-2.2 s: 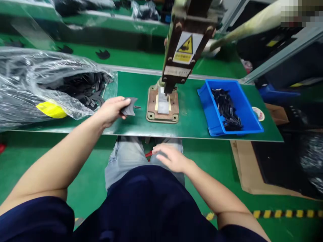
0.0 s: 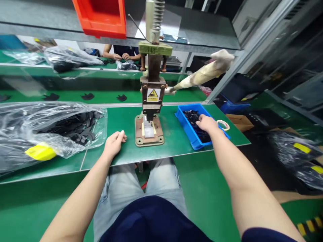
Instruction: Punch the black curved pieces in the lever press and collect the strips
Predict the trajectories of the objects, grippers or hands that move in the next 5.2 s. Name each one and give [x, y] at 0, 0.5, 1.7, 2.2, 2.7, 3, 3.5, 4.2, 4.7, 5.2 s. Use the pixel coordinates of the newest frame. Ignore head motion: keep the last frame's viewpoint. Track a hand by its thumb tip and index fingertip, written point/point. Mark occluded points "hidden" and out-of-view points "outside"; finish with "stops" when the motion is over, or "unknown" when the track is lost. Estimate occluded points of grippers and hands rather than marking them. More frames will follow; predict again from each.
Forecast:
press lever with taped handle: [202, 75] [202, 75] [204, 73] [178, 111] [177, 111] [176, 111] stops
small black strip: hidden [153, 147] [146, 124] stops
black curved piece: hidden hidden hidden hidden hidden hidden hidden [129, 125] [143, 126] [144, 127]
left hand: [124, 132]/[124, 139] [143, 154]/[144, 143] [141, 127]/[145, 125] [143, 126]/[147, 125] [85, 135]/[92, 128] [90, 130]/[91, 129] [89, 131]/[92, 125] [131, 125]/[127, 127] [148, 122]/[142, 123] [149, 124]/[146, 121]
right hand: [194, 120]/[198, 119] [158, 147]/[155, 147] [273, 51]/[203, 54] [176, 132]/[179, 136] [175, 136]/[179, 137] [174, 135]/[178, 137] [174, 135]/[178, 137] [175, 135]/[177, 138] stops

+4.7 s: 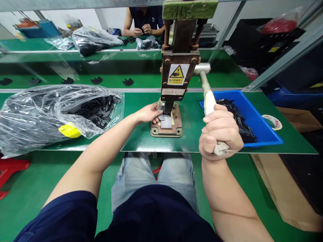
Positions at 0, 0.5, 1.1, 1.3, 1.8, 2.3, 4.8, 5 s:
press lever with taped handle: [209, 103] [211, 102] [207, 98] [207, 99] [208, 102] [208, 103] [265, 33] [265, 33]
small black strip: [166, 114] [166, 114] [166, 114] [166, 114] [166, 114] [166, 114] [169, 130] [170, 132]
black curved piece: [161, 116] [162, 117] [164, 115] [164, 115] [164, 115] [164, 115] [164, 131] [164, 134]
black curved piece: hidden hidden hidden hidden [127, 108] [136, 121] [155, 129] [155, 132]
left hand: [168, 112]/[160, 112] [168, 114]/[166, 111] [100, 117]/[97, 111] [94, 122]/[92, 120] [129, 107]/[124, 102] [137, 124]/[136, 123] [161, 129]/[152, 130] [163, 133]/[152, 133]
right hand: [206, 135]/[207, 138] [208, 135]/[207, 138] [206, 136]/[210, 134] [206, 137]/[211, 134] [206, 135]/[206, 136] [206, 136]/[207, 137] [158, 134]/[160, 129] [159, 136]/[161, 132]

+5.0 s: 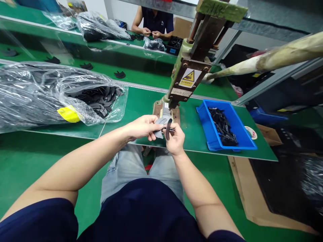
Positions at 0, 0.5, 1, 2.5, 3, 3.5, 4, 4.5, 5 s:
press lever with taped handle: [265, 62] [265, 62] [265, 62] [265, 62] [265, 62] [265, 62] [265, 62] [265, 62] [286, 62]
small black strip: [171, 130] [167, 130] [164, 129] hidden hidden hidden hidden hidden hidden
black curved piece: [168, 129] [164, 128] [158, 124] [141, 77] stops
black curved piece: [160, 126] [157, 129] [155, 129] [141, 78] stops
small black strip: hidden hidden hidden hidden hidden [218, 134] [150, 138] [158, 144] [168, 113]
left hand: [169, 127]/[158, 127] [165, 123]/[156, 122] [159, 124]/[153, 125] [143, 130]/[141, 134] [144, 142]/[141, 144] [143, 145]/[142, 145] [146, 145]/[148, 136] [152, 147]/[156, 144] [164, 113]/[166, 112]

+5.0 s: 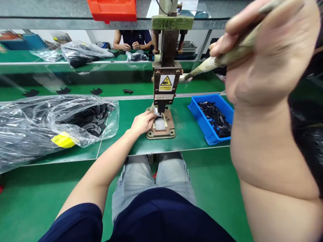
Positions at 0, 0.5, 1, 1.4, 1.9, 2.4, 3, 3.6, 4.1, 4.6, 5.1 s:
press lever with taped handle: [235, 52] [203, 104] [200, 103] [198, 102] [199, 104] [198, 105] [197, 106] [199, 104] [197, 104] [196, 104] [194, 103]
black curved piece: hidden hidden hidden hidden [130, 120] [145, 116] [156, 117] stops
black curved piece: hidden hidden hidden hidden hidden hidden hidden hidden [100, 115] [129, 114] [150, 115]
left hand: [155, 118]/[157, 117] [154, 119]/[157, 117] [83, 127]/[86, 118] [88, 126]/[89, 122] [129, 118]/[127, 118] [149, 113]/[143, 116] [160, 117]/[156, 116] [159, 116]/[159, 116] [104, 119]/[101, 113] [125, 115]/[128, 113] [152, 115]/[149, 113]
right hand: outside/[247, 3] [192, 134]/[197, 137] unknown

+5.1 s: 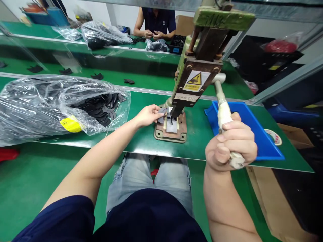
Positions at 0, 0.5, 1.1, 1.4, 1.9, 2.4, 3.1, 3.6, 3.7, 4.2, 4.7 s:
press lever with taped handle: [225, 114] [225, 113] [223, 112] [272, 84] [315, 51] stops
small black strip: [172, 118] [172, 118] [172, 118] [172, 118] [167, 130] [166, 133] [163, 130] hidden hidden hidden hidden
black curved piece: [171, 120] [171, 120] [171, 120] [171, 118] [160, 132] [153, 138] [142, 138] [149, 76] [141, 79] stops
black curved piece: [163, 114] [169, 113] [168, 114] [163, 117] [137, 137] [135, 143] [135, 144] [147, 77] [141, 80] stops
left hand: [165, 115]/[161, 112] [169, 116]/[162, 116] [170, 118]/[164, 116] [171, 116]/[164, 116] [166, 125]/[155, 126] [165, 128]/[154, 129] [155, 124]/[147, 128] [151, 90]/[150, 93] [150, 93]/[149, 95] [131, 99]/[132, 95] [143, 113]/[144, 109]
right hand: [221, 146]/[223, 148] [221, 145]/[222, 147] [224, 146]/[221, 145] [260, 123]/[261, 108] [164, 133]/[167, 127] [162, 133]/[162, 131] [164, 135]/[162, 127] [195, 154]/[194, 144] [218, 151]/[215, 144] [230, 141]/[232, 137] [244, 131]/[249, 135]

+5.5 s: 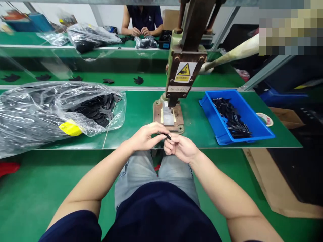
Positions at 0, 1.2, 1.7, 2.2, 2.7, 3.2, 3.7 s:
press lever with taped handle: [252, 46] [252, 46] [292, 47] [237, 81] [214, 95] stops
small black strip: [167, 136] [160, 113] [170, 112] stops
black curved piece: hidden hidden hidden hidden hidden [114, 96] [137, 102]
left hand: [166, 137]/[171, 134] [158, 116]/[159, 115] [165, 112]/[168, 112] [163, 112]/[165, 110] [106, 117]/[113, 111] [119, 99]/[114, 101] [138, 103]/[137, 100]
right hand: [170, 138]/[174, 141] [245, 92]/[231, 94] unknown

